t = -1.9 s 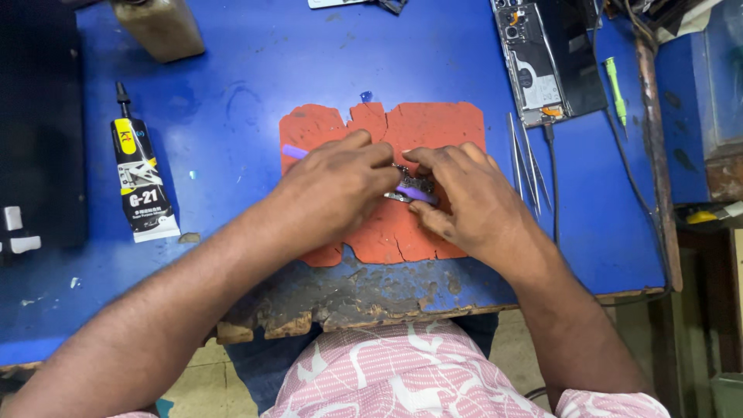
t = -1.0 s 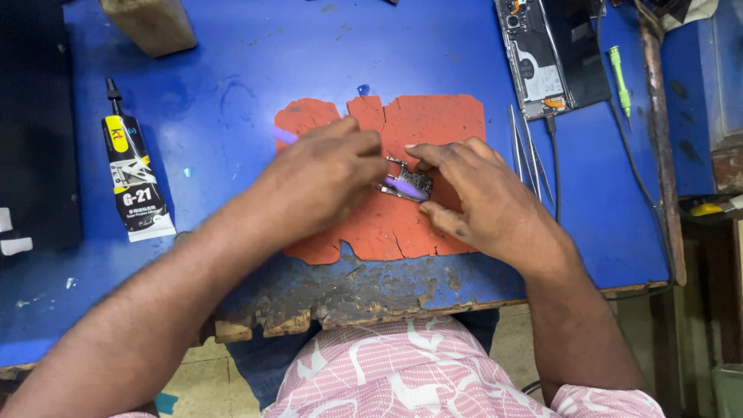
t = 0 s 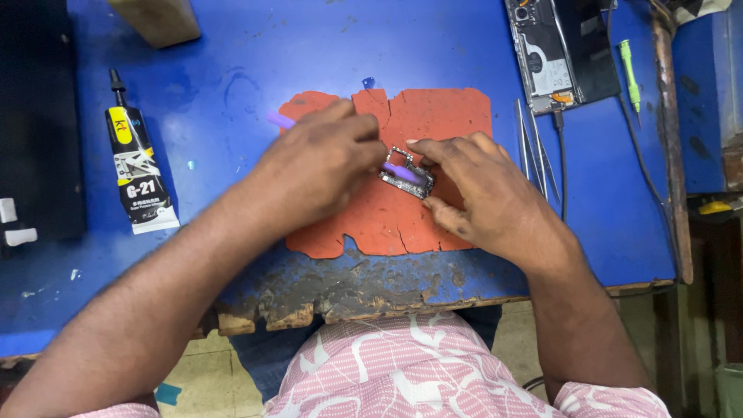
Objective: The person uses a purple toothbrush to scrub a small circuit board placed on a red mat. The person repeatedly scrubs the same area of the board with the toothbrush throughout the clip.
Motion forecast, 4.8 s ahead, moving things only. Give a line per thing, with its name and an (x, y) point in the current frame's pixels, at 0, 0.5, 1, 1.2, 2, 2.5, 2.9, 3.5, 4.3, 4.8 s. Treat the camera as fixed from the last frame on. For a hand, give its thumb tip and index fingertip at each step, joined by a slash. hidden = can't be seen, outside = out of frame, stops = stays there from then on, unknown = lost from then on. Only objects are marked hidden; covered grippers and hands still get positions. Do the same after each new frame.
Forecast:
left hand: (370, 177)/(382, 165) (364, 168)/(375, 158) (363, 183)/(380, 168) (360, 186)/(378, 173) (349, 170)/(371, 157) (345, 174)/(369, 162) (347, 173)/(375, 156) (352, 166)/(371, 156) (343, 170)/(365, 159) (343, 164)/(365, 159)
right hand: (427, 208)/(415, 144) (426, 208)/(414, 143) (426, 209)/(415, 135) stops

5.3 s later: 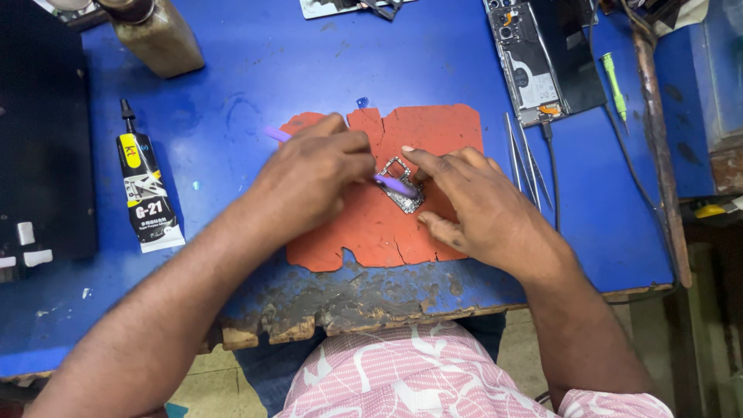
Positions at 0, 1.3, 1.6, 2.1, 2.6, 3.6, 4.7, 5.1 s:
purple toothbrush: (382, 179) (389, 193) (373, 171) (370, 170) (385, 180) (384, 169) (391, 176) (381, 164)
small circuit board: (402, 187) (397, 183) (397, 182) (400, 188) (405, 190) (398, 184) (394, 173) (395, 173)
left hand: (343, 193)/(368, 182) (352, 203)/(374, 190) (344, 176)/(362, 170) (342, 171)/(351, 169) (352, 184)/(366, 179) (348, 181)/(370, 166) (359, 182)/(366, 173) (346, 178)/(375, 158)
right hand: (420, 223)/(406, 149) (421, 223)/(407, 153) (423, 221)/(404, 161) (417, 221)/(398, 159) (422, 220)/(404, 151) (407, 209)/(387, 124) (402, 206)/(390, 116) (402, 206)/(390, 117)

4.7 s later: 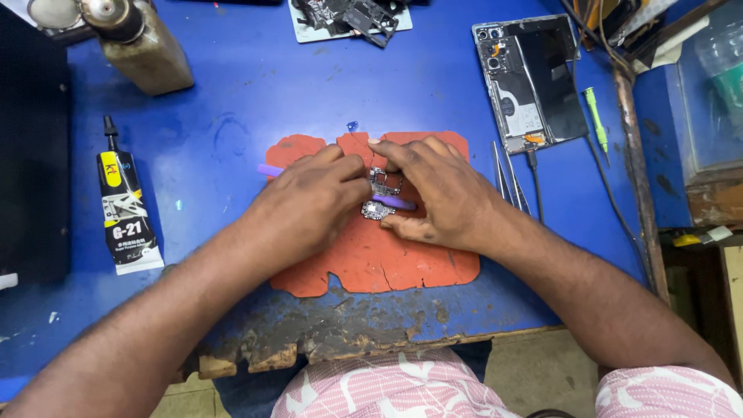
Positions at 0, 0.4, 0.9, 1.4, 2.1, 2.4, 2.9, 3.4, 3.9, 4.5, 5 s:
purple toothbrush: (378, 199) (369, 187) (380, 200) (364, 190) (353, 198) (351, 202) (367, 195) (351, 179) (361, 184) (371, 184) (338, 184)
small circuit board: (381, 195) (383, 195) (381, 195) (366, 190) (372, 186) (374, 184) (383, 192) stops
left hand: (346, 203)/(354, 195) (334, 199)/(363, 181) (346, 207)/(366, 192) (338, 200)/(353, 190) (323, 203)/(334, 197) (325, 208)/(331, 201) (340, 199)/(346, 192) (335, 191)/(346, 180) (336, 194)/(339, 188) (337, 193)/(338, 192) (319, 194)/(326, 190)
right hand: (389, 228)/(378, 141) (388, 228)/(378, 142) (388, 228)/(378, 142) (388, 226)/(374, 160) (398, 220)/(385, 167) (403, 215)/(390, 169) (409, 216)/(400, 176) stops

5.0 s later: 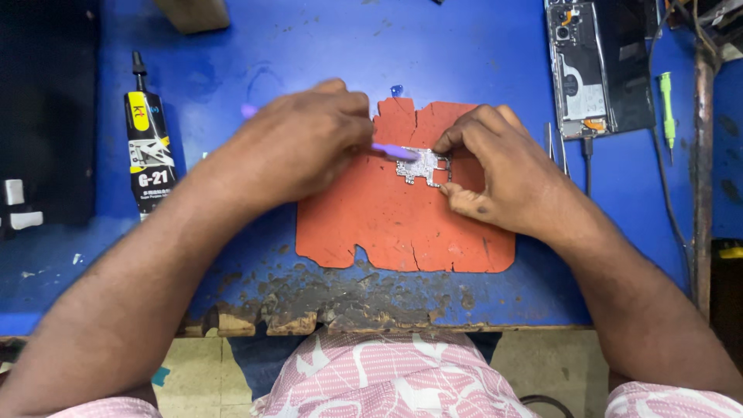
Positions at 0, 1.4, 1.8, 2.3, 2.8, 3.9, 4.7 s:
purple toothbrush: (380, 149) (400, 158) (398, 150) (403, 151) (422, 161) (406, 163) (406, 167)
left hand: (359, 157)/(366, 153) (373, 162)/(374, 161) (368, 156)/(367, 155) (374, 161)/(383, 153) (389, 167)/(389, 166) (373, 165)/(376, 164) (373, 169)/(375, 166)

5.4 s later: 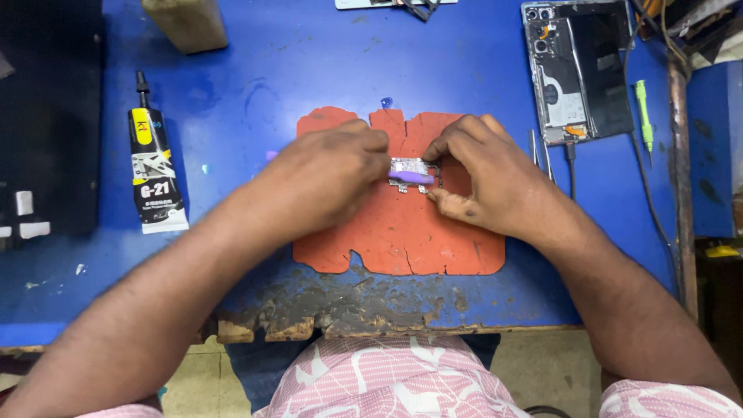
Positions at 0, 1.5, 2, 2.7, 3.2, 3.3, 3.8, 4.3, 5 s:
purple toothbrush: (395, 174) (397, 160) (393, 159) (398, 165) (366, 157) (378, 164) (404, 181) (419, 125) (447, 155)
left hand: (364, 179)/(369, 173) (372, 165)/(369, 163) (364, 171)/(366, 168) (364, 170)/(365, 169) (344, 165)/(349, 164) (354, 175)/(357, 172) (378, 183)/(376, 180) (398, 161)/(410, 143) (379, 173)/(395, 139)
right hand: (438, 196)/(433, 158) (436, 194)/(431, 155) (435, 194)/(431, 153) (433, 198)/(430, 155) (436, 198)/(432, 155) (435, 198)/(433, 156) (439, 198)/(431, 156) (443, 172)/(446, 144) (470, 163)/(475, 147)

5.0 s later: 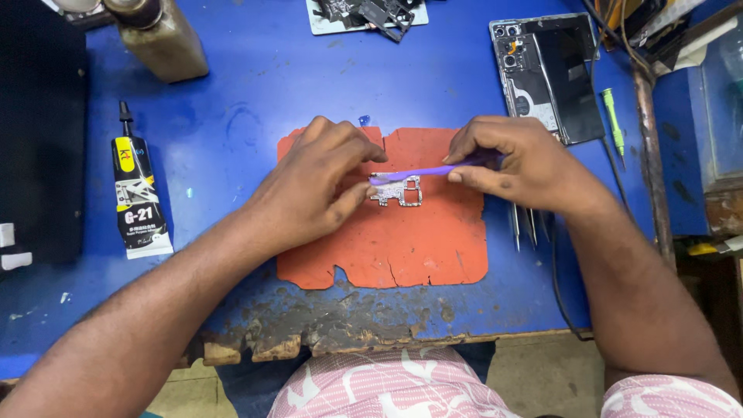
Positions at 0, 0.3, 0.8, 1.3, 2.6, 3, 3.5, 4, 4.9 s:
purple toothbrush: (432, 171) (440, 166) (423, 169) (437, 170) (416, 180) (413, 183) (442, 171) (417, 183) (437, 177)
left hand: (366, 191)/(380, 158) (371, 206)/(376, 172) (369, 202)/(376, 168) (369, 203)/(374, 168) (367, 201)/(373, 170) stops
right hand: (454, 177)/(458, 162) (456, 168)/(460, 151) (442, 179)/(439, 160) (457, 180)/(455, 164) (462, 188)/(451, 178) (452, 191)/(441, 181) (468, 184)/(455, 174) (464, 188)/(453, 177) (459, 189)/(449, 178)

